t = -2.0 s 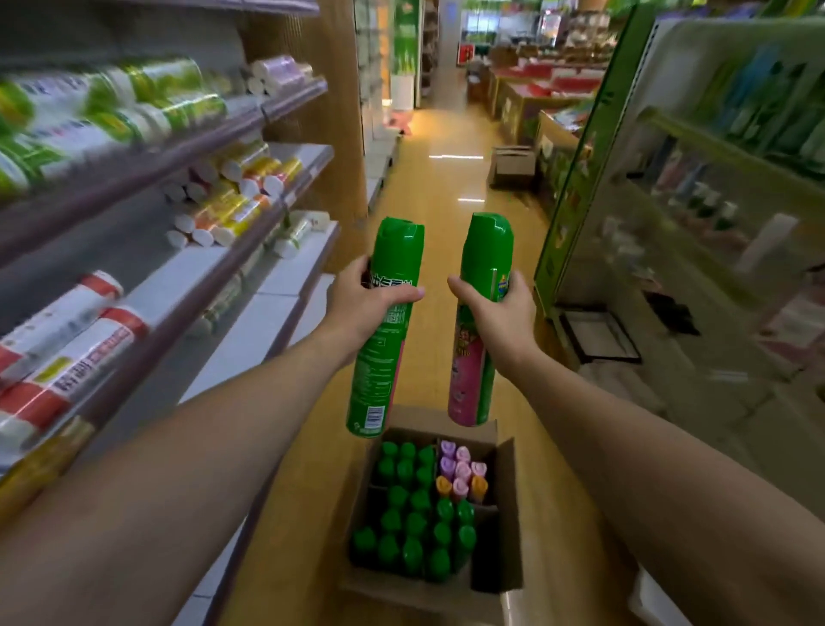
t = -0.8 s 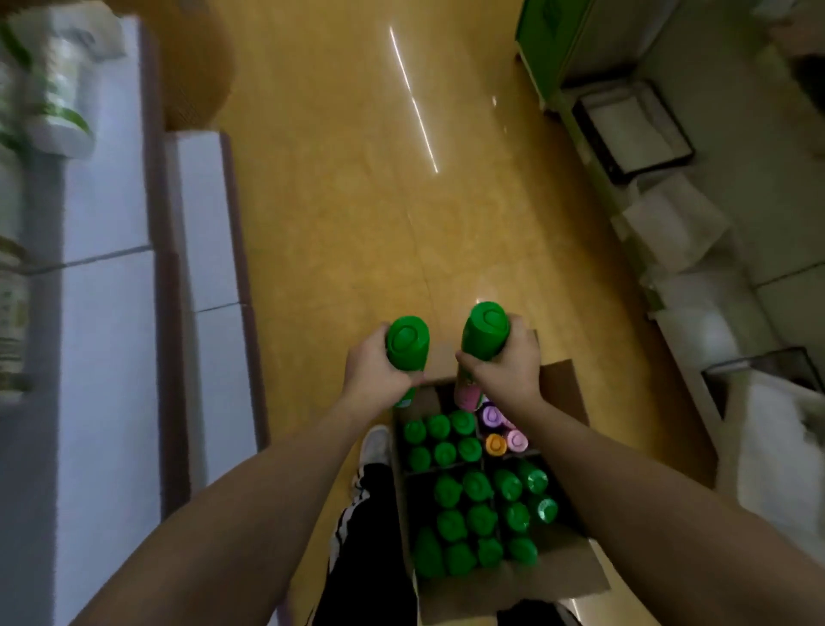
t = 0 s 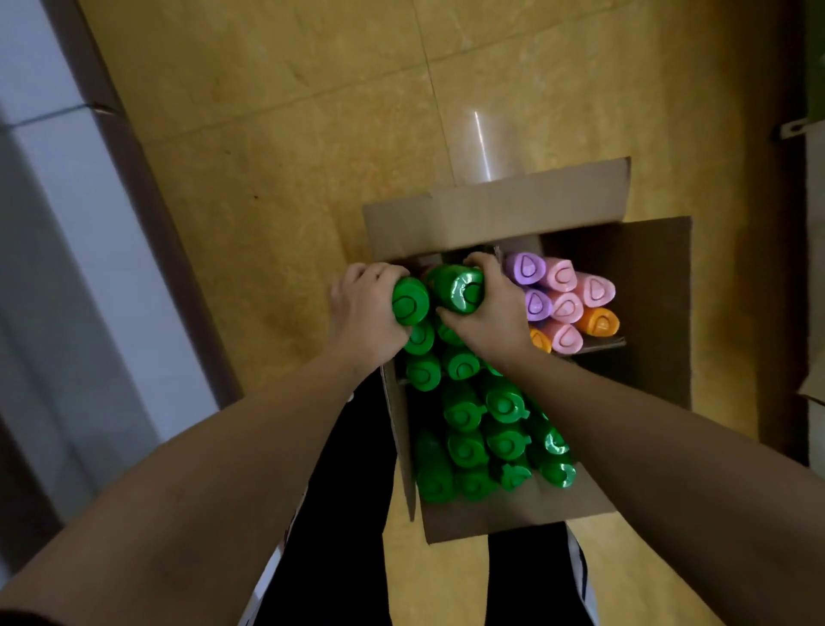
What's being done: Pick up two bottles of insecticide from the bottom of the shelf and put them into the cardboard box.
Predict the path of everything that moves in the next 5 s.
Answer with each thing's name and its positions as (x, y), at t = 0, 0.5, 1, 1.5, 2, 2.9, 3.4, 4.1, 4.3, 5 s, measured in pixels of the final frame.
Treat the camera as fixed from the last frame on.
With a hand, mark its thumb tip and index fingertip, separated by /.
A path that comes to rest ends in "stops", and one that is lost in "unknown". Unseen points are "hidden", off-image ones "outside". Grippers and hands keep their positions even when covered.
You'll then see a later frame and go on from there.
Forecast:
green and pink insecticide can: (456, 288) (434, 286) (439, 284) (436, 289) (439, 293) (439, 293) (439, 293) hidden hidden hidden
left hand: (414, 324)/(405, 274) (401, 305)/(394, 273) (404, 315)/(397, 277) (394, 316)/(397, 257) (396, 321)/(397, 265) unknown
right hand: (437, 314)/(465, 266) (422, 311)/(445, 280) (433, 308)/(454, 267) (428, 314)/(452, 263) (462, 332)/(482, 266) unknown

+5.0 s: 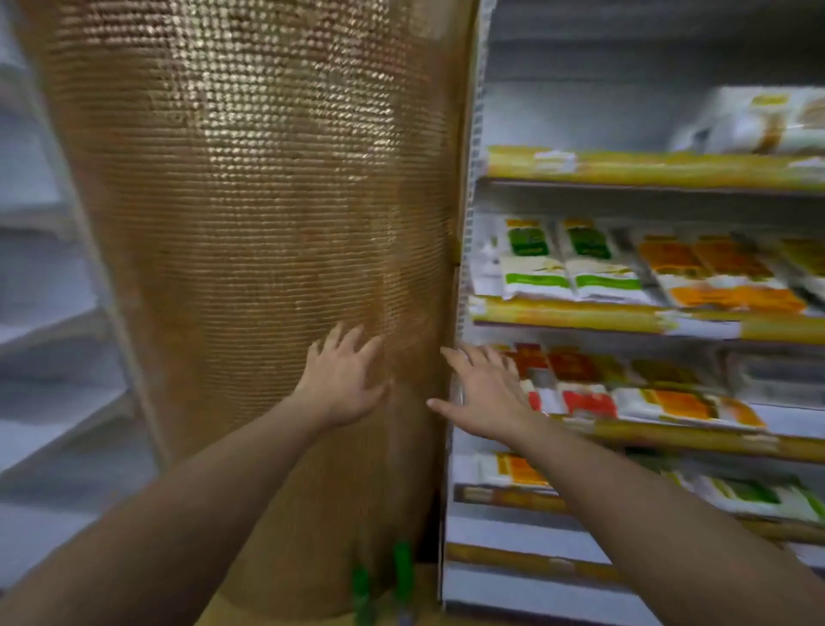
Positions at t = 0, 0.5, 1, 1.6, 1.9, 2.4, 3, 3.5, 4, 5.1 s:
green and blue insecticide can: (362, 596) (362, 596) (362, 596) (362, 596) (362, 596) (353, 590) (389, 551) (561, 440) outside hidden
green and blue insecticide can: (404, 587) (404, 587) (404, 587) (404, 587) (404, 587) (410, 591) (431, 566) (645, 499) outside hidden
left hand: (395, 377)/(379, 328) (320, 468)/(307, 430) (339, 493)/(332, 466) (353, 584)/(346, 550) (368, 600)/(347, 571) (367, 596)/(352, 578) (384, 555)/(389, 535) (580, 435)/(583, 381) outside unknown
right hand: (426, 396)/(443, 342) (345, 474)/(359, 438) (364, 488)/(384, 470) (385, 585)/(413, 561) (392, 600)/(423, 585) (395, 597)/(415, 587) (413, 562)/(437, 561) (619, 474)/(668, 482) outside unknown

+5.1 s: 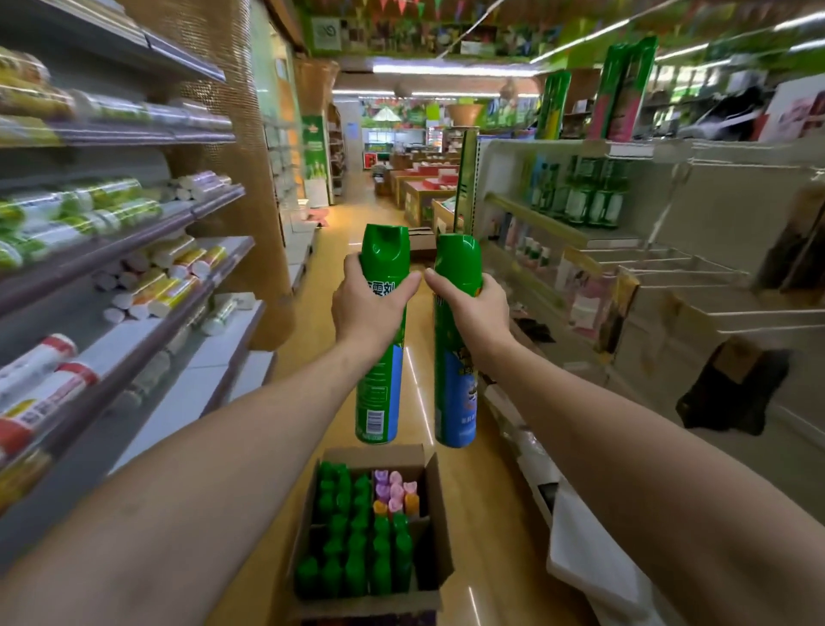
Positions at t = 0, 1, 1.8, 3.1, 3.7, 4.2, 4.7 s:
green and blue insecticide can: (382, 336) (387, 310) (391, 391) (399, 513) (408, 546) (406, 568) (408, 570)
green and blue insecticide can: (456, 341) (432, 304) (421, 367) (419, 514) (421, 524) stops
left hand: (418, 270)/(382, 261) (403, 277)/(381, 282) (386, 382)/(366, 388) (409, 515)/(387, 512) (417, 541)/(394, 533) (405, 580)/(394, 563) (405, 583)/(390, 564)
right hand: (426, 272)/(444, 278) (412, 284)/(427, 287) (407, 385)/(411, 369) (424, 523)/(416, 507) (428, 529)/(420, 517) (420, 530)/(412, 514) (420, 532)/(411, 510)

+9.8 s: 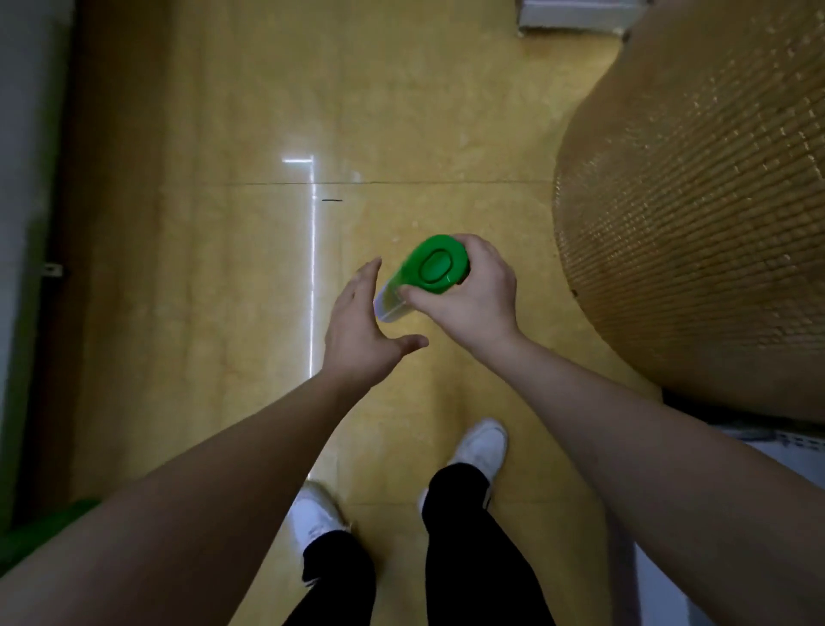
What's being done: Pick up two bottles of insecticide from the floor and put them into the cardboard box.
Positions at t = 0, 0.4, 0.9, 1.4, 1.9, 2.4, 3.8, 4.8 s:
green and blue insecticide can: (423, 274) (124, 368) outside outside outside outside hidden hidden
green and yellow insecticide can: hidden (10, 587) (10, 587) (10, 587) (10, 586) outside hidden hidden
left hand: (429, 338)/(374, 258) (146, 407)/(60, 360) outside outside outside outside unknown
right hand: (402, 287)/(441, 247) (30, 440)/(80, 366) outside outside outside outside unknown

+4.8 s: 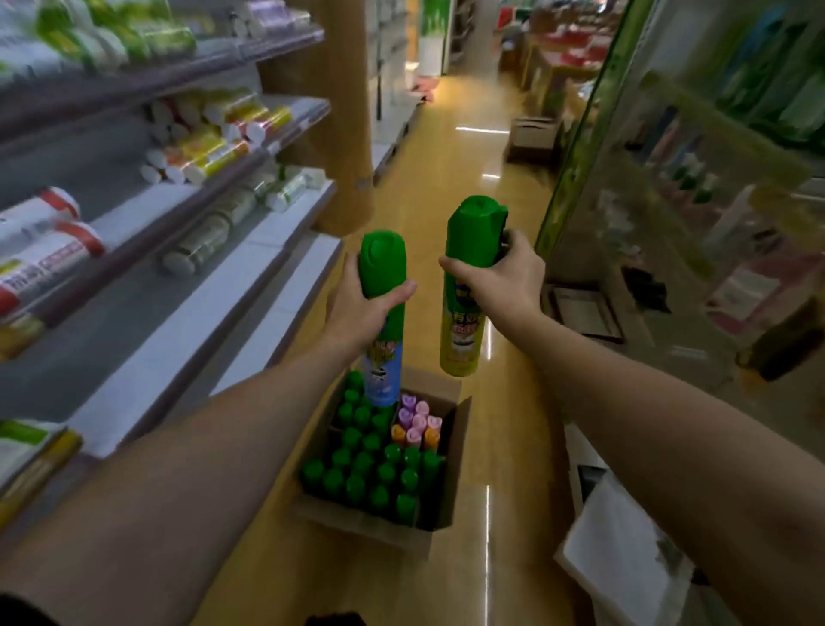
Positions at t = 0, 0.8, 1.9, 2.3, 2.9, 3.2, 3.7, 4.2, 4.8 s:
green and blue insecticide can: (383, 319) (424, 424) (430, 484) stops
green and yellow insecticide can: (469, 287) (460, 356) (446, 390) (443, 389) (362, 375) (332, 394) (326, 421) (317, 445) (324, 448)
left hand: (419, 281)/(380, 256) (437, 433)/(428, 400) (422, 491)/(427, 470) (429, 481)/(430, 464) (374, 400)/(355, 393) (343, 414)/(325, 407) (317, 438)/(318, 425) (299, 446)/(309, 430) (307, 441)/(314, 428)
right hand: (441, 254)/(482, 235) (444, 351)/(469, 344) (435, 393)/(451, 383) (431, 393)/(448, 382) (352, 380)/(369, 363) (321, 395)/(335, 376) (315, 426)/(326, 407) (310, 451)/(322, 436) (331, 448)/(340, 438)

